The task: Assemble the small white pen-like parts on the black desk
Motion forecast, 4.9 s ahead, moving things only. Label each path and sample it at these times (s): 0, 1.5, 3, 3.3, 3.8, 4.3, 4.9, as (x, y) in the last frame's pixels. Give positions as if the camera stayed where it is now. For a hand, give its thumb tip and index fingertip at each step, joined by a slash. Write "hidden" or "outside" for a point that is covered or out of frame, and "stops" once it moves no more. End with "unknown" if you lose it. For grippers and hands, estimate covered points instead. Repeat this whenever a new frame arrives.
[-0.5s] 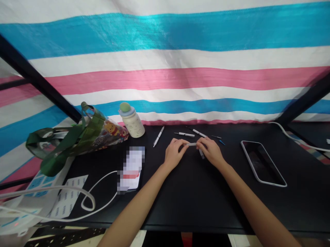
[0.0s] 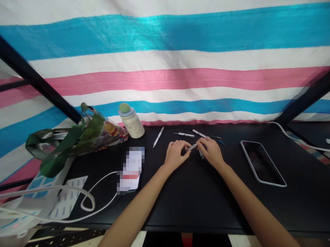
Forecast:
gray-white pen barrel piece: (202, 155) hidden (197, 153) (195, 153) hidden hidden (197, 153)
left hand: (190, 152)/(191, 148) (192, 151)/(192, 149) (186, 146)/(187, 150) stops
right hand: (197, 143)/(197, 147) (197, 144)/(195, 143) (195, 145)/(196, 151) (194, 146)/(197, 153) (192, 148)/(194, 149) (194, 146)/(194, 147) (194, 146)/(194, 148)

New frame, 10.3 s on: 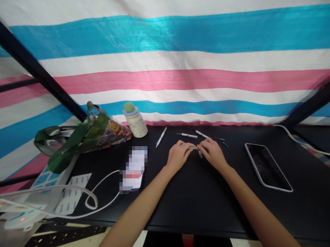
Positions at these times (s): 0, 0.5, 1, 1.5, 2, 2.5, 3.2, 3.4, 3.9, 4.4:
gray-white pen barrel piece: (193, 148) (193, 145) (192, 146) (193, 147) (193, 147) (189, 151) (192, 154) (196, 155) hidden hidden
gray-white pen barrel piece: (201, 154) (201, 154) (201, 154) (201, 154) (201, 154) (201, 150) (198, 148) (197, 146) (194, 147) (194, 147)
right hand: (198, 147)/(199, 151) (198, 146)/(198, 147) (198, 147)/(197, 149) (198, 146)/(200, 153) (198, 146)/(199, 152) (198, 150)/(198, 149) (199, 148)/(196, 141) (198, 147)/(199, 141) (199, 145)/(197, 147) (199, 145)/(200, 151)

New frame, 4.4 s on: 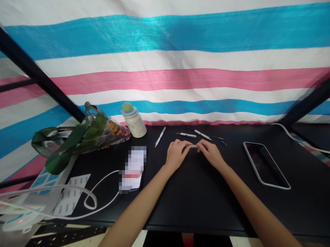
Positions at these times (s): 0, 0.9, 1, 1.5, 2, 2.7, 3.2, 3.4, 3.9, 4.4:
left hand: (190, 147)/(193, 146) (187, 144)/(188, 151) stops

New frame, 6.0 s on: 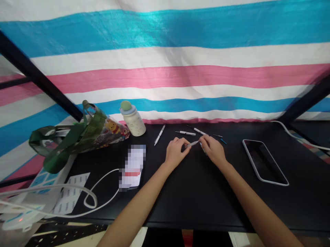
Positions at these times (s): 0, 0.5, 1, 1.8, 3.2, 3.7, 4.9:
gray-white pen barrel piece: hidden (205, 145) (198, 149) (191, 145) stops
gray-white pen barrel piece: (194, 143) (186, 150) (195, 154) stops
right hand: (201, 140)/(200, 143) (201, 147)/(201, 145) (198, 146)/(196, 143) (196, 143)/(196, 146) (197, 143)/(197, 148) (196, 145)/(196, 147) (196, 145)/(197, 151)

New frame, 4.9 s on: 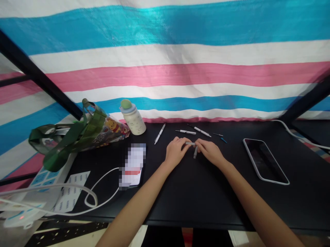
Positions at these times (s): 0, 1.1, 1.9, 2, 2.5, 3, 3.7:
right hand: (197, 144)/(197, 150) (195, 147)/(196, 145) (195, 146)/(194, 147) (196, 145)/(195, 150) (196, 145)/(196, 144) (196, 145)/(195, 143) (196, 144)/(199, 151)

